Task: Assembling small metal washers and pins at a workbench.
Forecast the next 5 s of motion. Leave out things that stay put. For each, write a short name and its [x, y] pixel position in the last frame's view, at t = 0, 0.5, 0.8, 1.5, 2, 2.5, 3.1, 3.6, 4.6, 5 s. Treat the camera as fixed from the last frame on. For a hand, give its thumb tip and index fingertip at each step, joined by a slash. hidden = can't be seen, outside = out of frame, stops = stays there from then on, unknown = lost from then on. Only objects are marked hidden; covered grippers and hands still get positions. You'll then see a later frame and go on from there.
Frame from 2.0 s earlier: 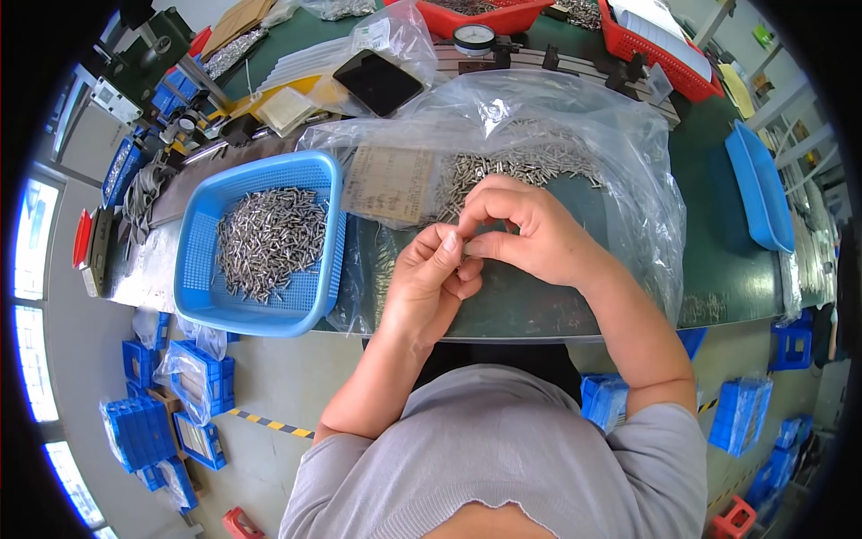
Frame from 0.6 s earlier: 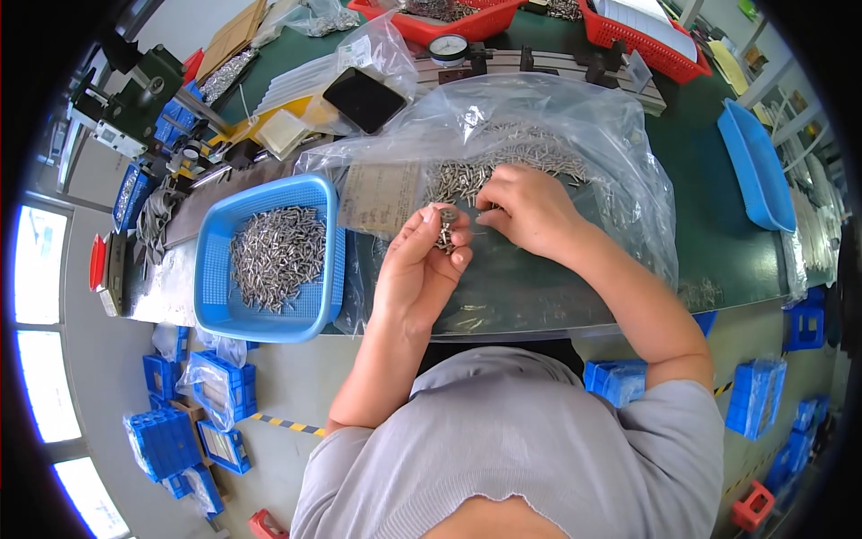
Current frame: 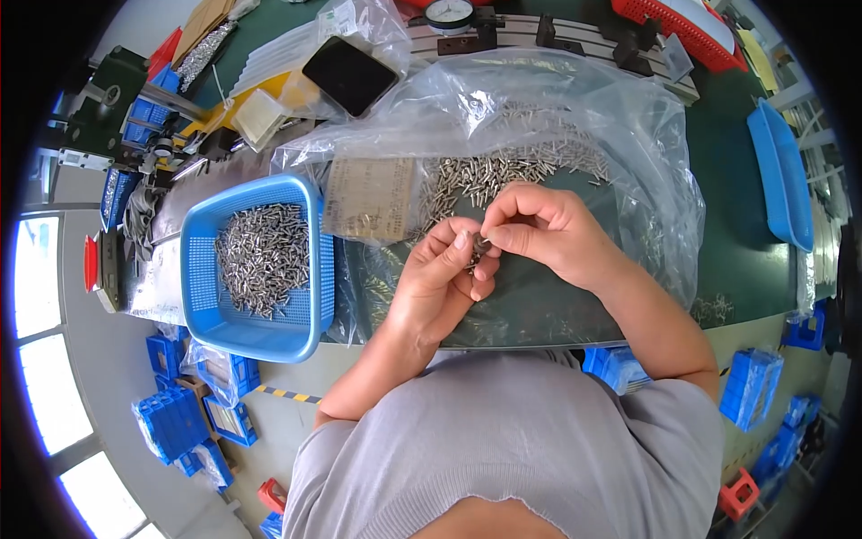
round metal washer: [481, 244] [479, 254] [476, 248] [467, 247] [479, 251] [480, 254] [477, 253] [453, 232] [478, 249] [475, 254]
handful of small metal pins: [473, 263] [472, 271] [470, 263] [463, 262] [471, 268] [472, 269] [472, 269] [452, 253] [470, 266] [470, 272]
left hand: [459, 232]/[478, 234] [461, 234]/[479, 240] [452, 231]/[475, 233] [440, 234]/[464, 231] [457, 235]/[476, 238] [459, 236]/[476, 242] [459, 234]/[481, 242] [427, 227]/[452, 218] [457, 233]/[476, 233] [457, 237]/[477, 239]
right hand: [496, 230]/[494, 233] [490, 252]/[492, 237] [500, 246]/[502, 231] [523, 230]/[522, 220] [492, 245]/[498, 244] [490, 249]/[499, 246] [490, 252]/[498, 235] [521, 221]/[521, 210] [494, 240]/[503, 239] [485, 252]/[493, 242]

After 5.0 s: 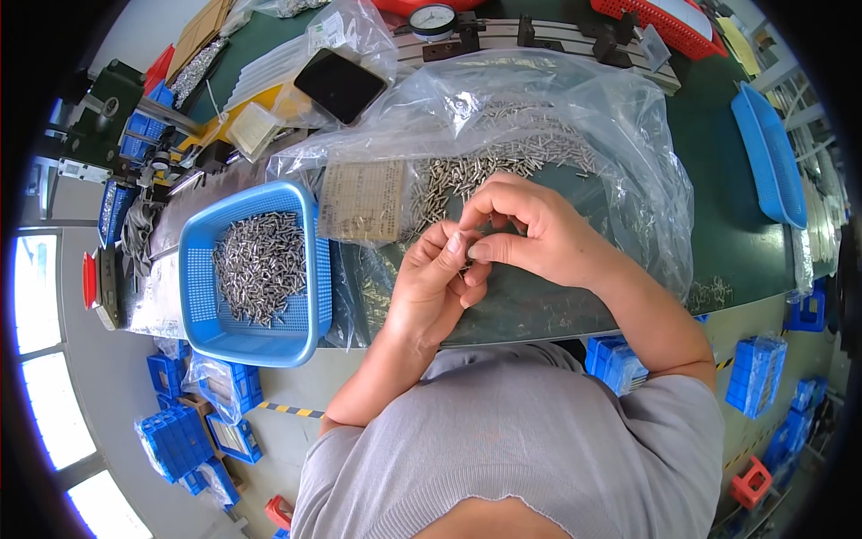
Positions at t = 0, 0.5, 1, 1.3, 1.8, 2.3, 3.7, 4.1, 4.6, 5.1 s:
round metal washer: [469, 249] [450, 230] [457, 232] [465, 238] [468, 242] [468, 242] [468, 241] [465, 242] [446, 230] [454, 236]
handful of small metal pins: [465, 267] [450, 251] [454, 255] [460, 260] [464, 261] [464, 262] [463, 259] [461, 259] [447, 249] [451, 257]
left hand: [450, 233]/[471, 235] [431, 226]/[454, 221] [438, 227]/[457, 224] [445, 232]/[460, 230] [448, 230]/[464, 233] [445, 229]/[465, 232] [446, 230]/[464, 230] [445, 230]/[467, 229] [422, 226]/[444, 214] [434, 228]/[453, 228]
right hand: [478, 246]/[486, 235] [499, 215]/[502, 205] [495, 225]/[502, 214] [489, 218]/[487, 219] [479, 239]/[485, 234] [480, 237]/[483, 224] [479, 231]/[476, 231] [479, 241]/[478, 226] [488, 214]/[491, 204] [486, 214]/[486, 211]

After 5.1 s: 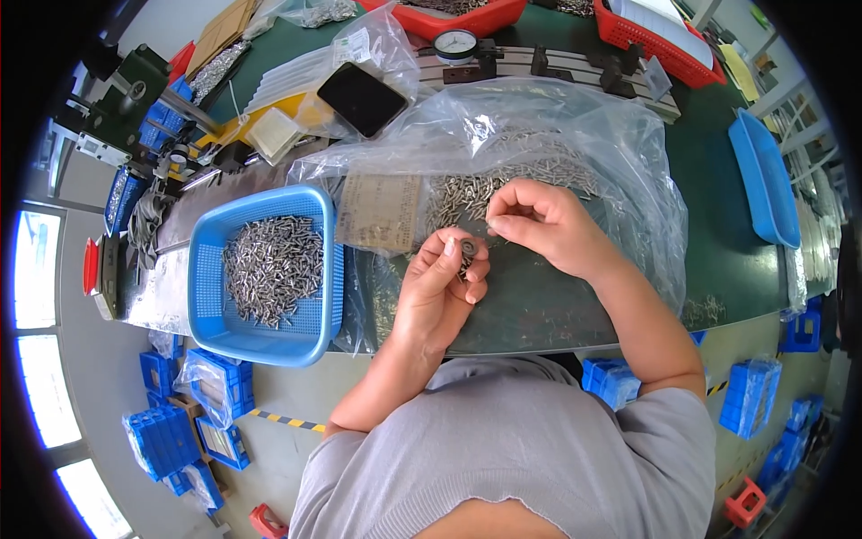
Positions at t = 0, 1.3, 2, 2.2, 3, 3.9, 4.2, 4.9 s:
small metal pin: hidden hidden [487, 228] [477, 245] hidden hidden hidden hidden
right hand: [498, 229]/[498, 227] [485, 258]/[488, 247] [492, 230]/[495, 230] [488, 244]/[490, 239] stops

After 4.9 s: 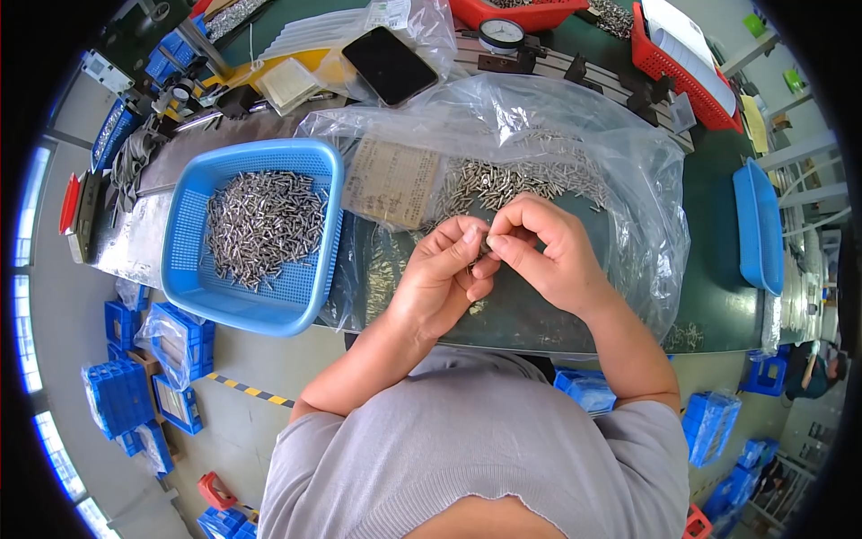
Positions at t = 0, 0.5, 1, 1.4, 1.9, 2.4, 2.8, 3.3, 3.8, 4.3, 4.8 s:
round metal washer: [483, 243] [488, 248] [477, 230] [467, 225] [476, 232] [481, 239] [480, 239] [474, 233] [477, 237] stops
left hand: [469, 228]/[481, 233] [477, 227]/[487, 242] [458, 222]/[478, 221] [445, 217]/[468, 214] [454, 220]/[475, 225] [463, 227]/[479, 228] [464, 223]/[484, 230] [458, 224]/[473, 225] [463, 230]/[476, 228] [470, 230]/[480, 233] [463, 225]/[484, 227]
right hand: [497, 241]/[504, 234] [497, 245]/[503, 232] [516, 217]/[518, 212] [500, 222]/[507, 210] [502, 223]/[504, 223] [493, 237]/[494, 232] [495, 244]/[498, 231] [524, 226]/[525, 216] [507, 225]/[512, 224] [490, 242]/[500, 237] [502, 241]/[511, 230]

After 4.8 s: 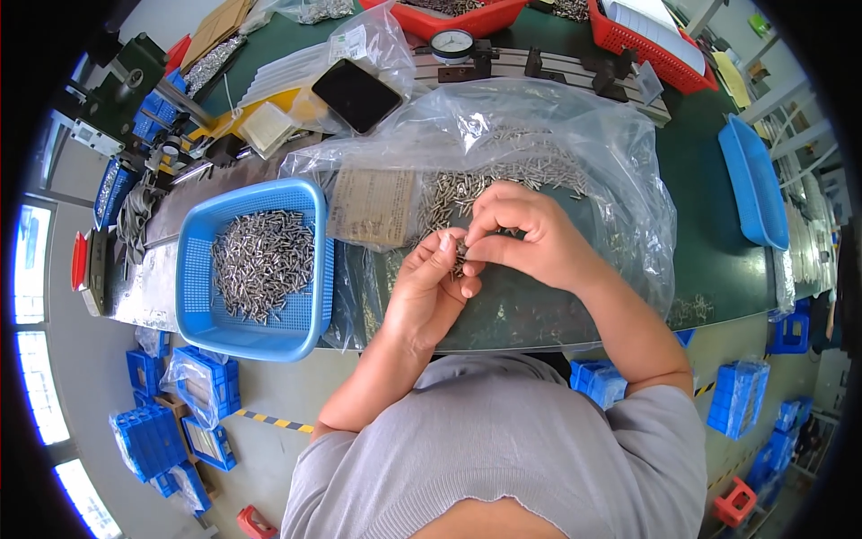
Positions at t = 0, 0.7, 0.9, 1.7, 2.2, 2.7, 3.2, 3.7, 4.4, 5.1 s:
right hand: [480, 244]/[488, 233] [502, 229]/[502, 221] [486, 231]/[485, 230] [472, 255]/[472, 243] [495, 221]/[499, 215] [505, 230]/[506, 220] [503, 229]/[505, 221] [481, 241]/[487, 239] [478, 259]/[482, 241] [495, 232]/[492, 222]

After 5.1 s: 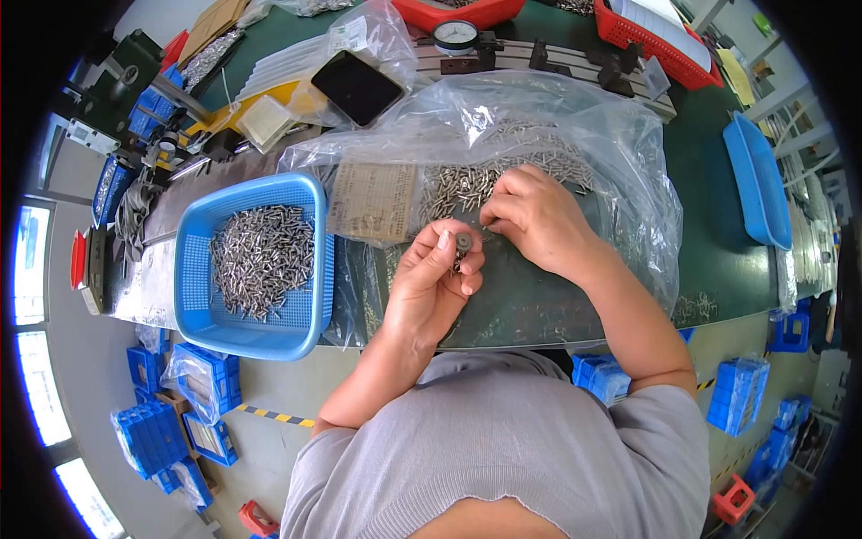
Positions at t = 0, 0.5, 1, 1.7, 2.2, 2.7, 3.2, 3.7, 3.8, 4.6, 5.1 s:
right hand: [500, 228]/[497, 218] [483, 239]/[490, 236] [475, 258]/[480, 241] [497, 221]/[501, 210] [494, 228]/[502, 221] [482, 237]/[483, 236] [477, 250]/[482, 238] [487, 236]/[491, 224] [496, 222]/[498, 211] [492, 221]/[498, 212] [481, 229]/[478, 229]

